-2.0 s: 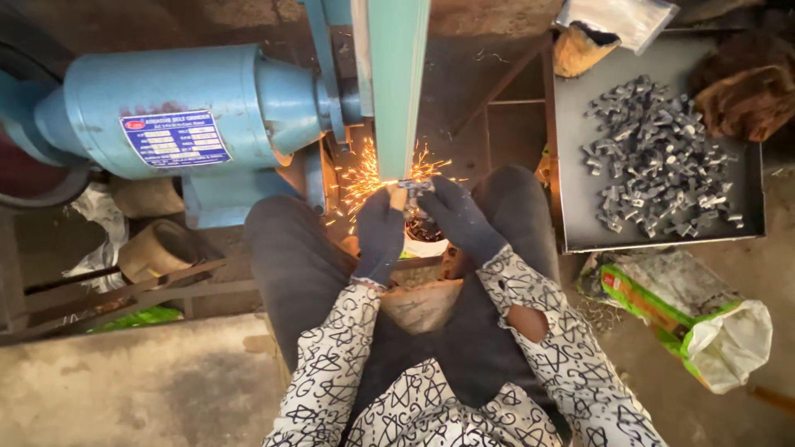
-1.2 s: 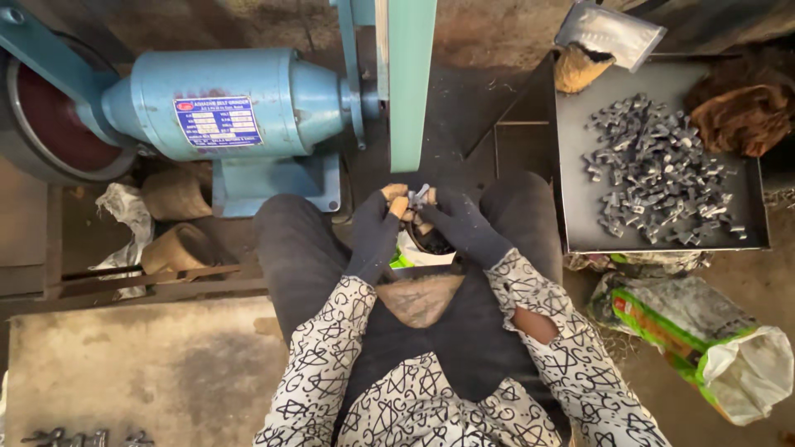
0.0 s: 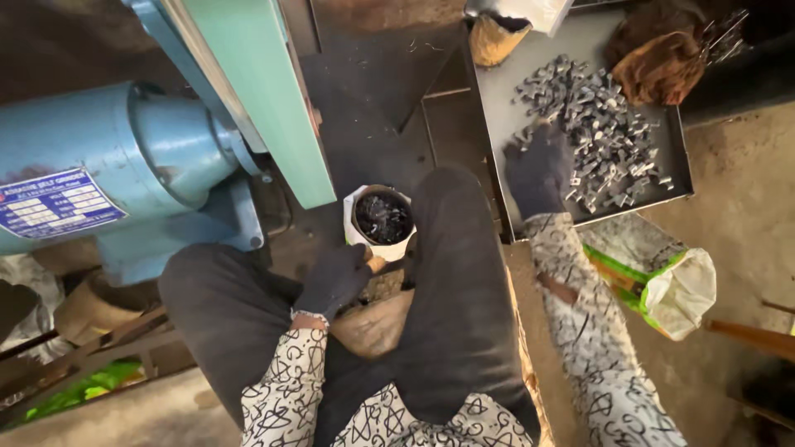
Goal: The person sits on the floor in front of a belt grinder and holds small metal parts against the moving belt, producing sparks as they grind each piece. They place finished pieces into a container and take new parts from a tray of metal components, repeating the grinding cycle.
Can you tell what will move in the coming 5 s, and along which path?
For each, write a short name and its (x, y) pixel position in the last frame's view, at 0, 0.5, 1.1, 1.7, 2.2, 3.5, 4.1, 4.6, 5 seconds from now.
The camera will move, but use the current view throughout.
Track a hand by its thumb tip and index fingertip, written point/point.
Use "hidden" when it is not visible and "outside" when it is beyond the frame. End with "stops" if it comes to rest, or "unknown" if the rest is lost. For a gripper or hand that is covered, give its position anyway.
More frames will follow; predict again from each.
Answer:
small metal part: hidden hidden (330, 224) (335, 207) (341, 196) (352, 197) (344, 207) (353, 191) hidden
left hand: (378, 256)/(370, 252) (338, 215)/(368, 215) (314, 218)/(321, 207) (326, 215)/(331, 213) (334, 216)/(334, 216) (341, 206)/(339, 202) (332, 216)/(328, 202) (337, 210)/(342, 206) (375, 243)/(360, 226)
right hand: (496, 155)/(511, 140) (381, 239)/(382, 227) (327, 232)/(326, 238) (335, 222)/(341, 232) (348, 212)/(347, 213) (359, 208)/(351, 204) (345, 212)/(342, 218) (357, 195)/(353, 192) (453, 161)/(465, 141)

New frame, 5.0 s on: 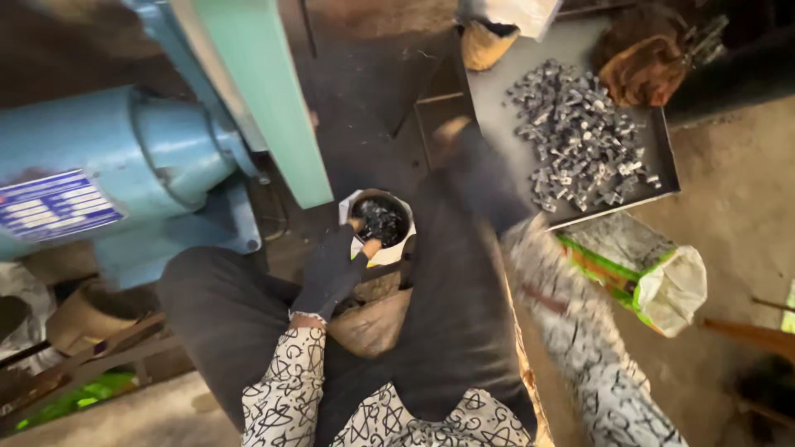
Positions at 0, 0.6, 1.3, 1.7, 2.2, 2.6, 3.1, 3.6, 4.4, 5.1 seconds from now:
small metal part: hidden hidden (326, 204) (331, 208) (338, 198) (338, 208) (329, 202) (346, 199) (343, 195) hidden
left hand: (371, 244)/(356, 227) (336, 214)/(345, 207) (315, 215)/(323, 206) (320, 214)/(325, 208) (329, 212)/(330, 217) (334, 217)/(337, 206) (316, 207)/(323, 209) (335, 207)/(339, 202) (334, 211)/(332, 209) (383, 254)/(372, 240)
right hand: (446, 162)/(457, 142) (374, 215)/(379, 205) (326, 229)/(322, 232) (331, 224)/(334, 230) (341, 213)/(336, 214) (337, 223)/(330, 214) (344, 211)/(342, 210) (359, 212)/(357, 201) (349, 201)/(345, 199) (499, 108)/(495, 98)

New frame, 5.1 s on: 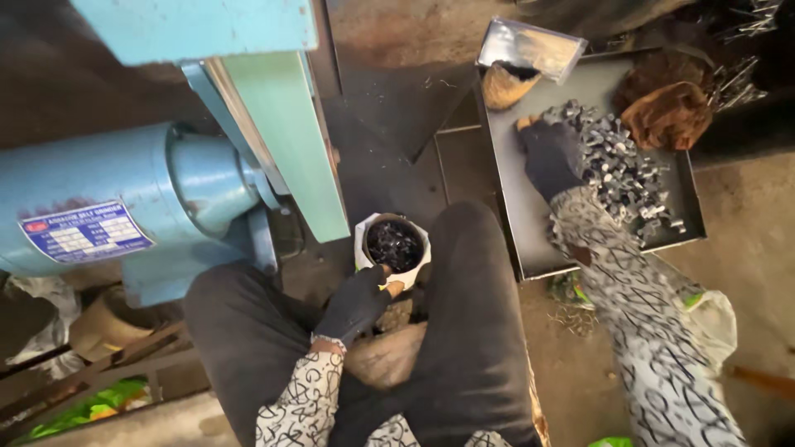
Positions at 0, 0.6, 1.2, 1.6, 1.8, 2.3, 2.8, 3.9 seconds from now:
left hand: (397, 285)/(386, 269) (318, 245)/(328, 234) (336, 245)/(345, 241) (339, 248)/(343, 239) (345, 247)/(345, 243) (349, 250)/(351, 237) (334, 236)/(339, 231) (342, 240)/(346, 236)
right hand: (519, 146)/(515, 136) (357, 276)/(355, 270) (342, 255)/(343, 258) (352, 254)/(351, 246) (358, 247)/(355, 241) (357, 254)/(352, 242) (349, 240)/(350, 239) (355, 246)/(355, 249)

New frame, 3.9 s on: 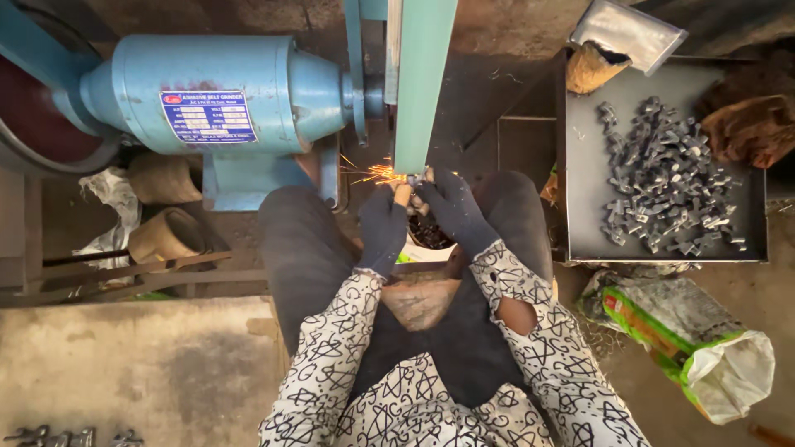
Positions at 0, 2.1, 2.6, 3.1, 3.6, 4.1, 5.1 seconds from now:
small metal part: hidden hidden (409, 188) (410, 187) (420, 182) (419, 180) (431, 184)
right hand: (419, 196)/(416, 201) (443, 227)/(436, 226) (407, 195)/(399, 197) (404, 197)/(408, 206) (414, 190)/(408, 189) (419, 193)/(414, 181) (435, 192)/(428, 187)

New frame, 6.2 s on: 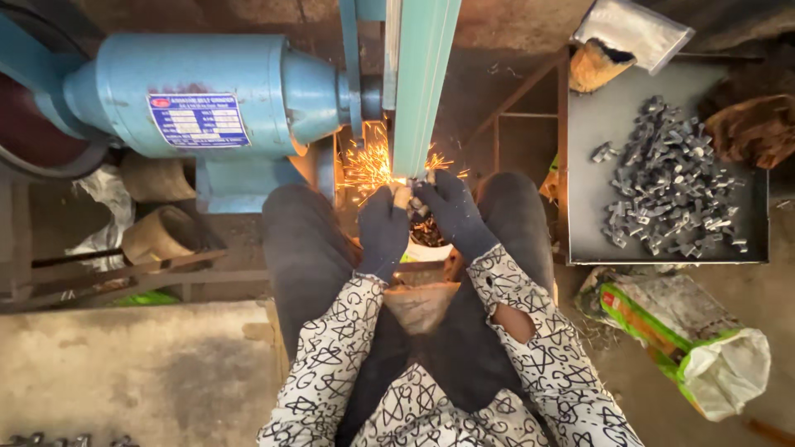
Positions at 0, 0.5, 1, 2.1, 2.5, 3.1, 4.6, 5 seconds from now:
small metal part: (604, 153) (604, 153) hidden (411, 192) (411, 192) (421, 183) (423, 202) (419, 187)
left hand: (404, 188)/(403, 192) (410, 196)/(409, 195) (445, 238)/(436, 234) (399, 194)/(406, 192) (400, 197)/(409, 190) (409, 195)/(406, 194) (404, 195)/(410, 193) (405, 190)/(409, 187)
right hand: (415, 188)/(413, 194) (445, 180)/(446, 184) (573, 145)/(597, 133) (401, 206)/(406, 210) (408, 206)/(406, 202) (421, 201)/(419, 196) (430, 208)/(431, 189) (416, 194)/(416, 196)

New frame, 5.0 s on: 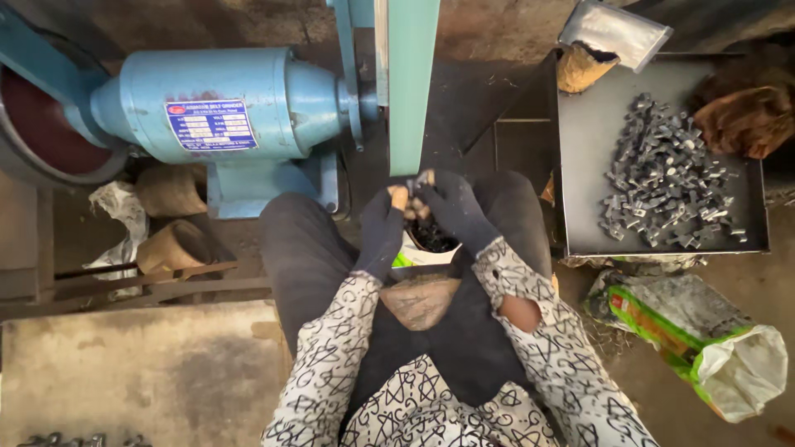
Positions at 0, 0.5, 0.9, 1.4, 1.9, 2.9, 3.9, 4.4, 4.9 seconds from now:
small metal part: hidden hidden hidden hidden hidden (410, 193) (409, 197) (411, 186) (427, 186)
left hand: (403, 190)/(408, 188) (410, 190)/(412, 193) (438, 245)/(426, 235) (435, 248)/(424, 236) (428, 204)/(436, 202) (400, 196)/(409, 190) (408, 204)/(412, 191) (400, 184)/(401, 192) (416, 190)/(417, 183)
right hand: (414, 193)/(415, 196) (438, 175)/(434, 175) (579, 133)/(599, 119) (619, 109)/(633, 107) (495, 168)/(502, 162) (405, 204)/(400, 204) (415, 204)/(407, 200) (418, 192)/(414, 193) (436, 195)/(431, 192)

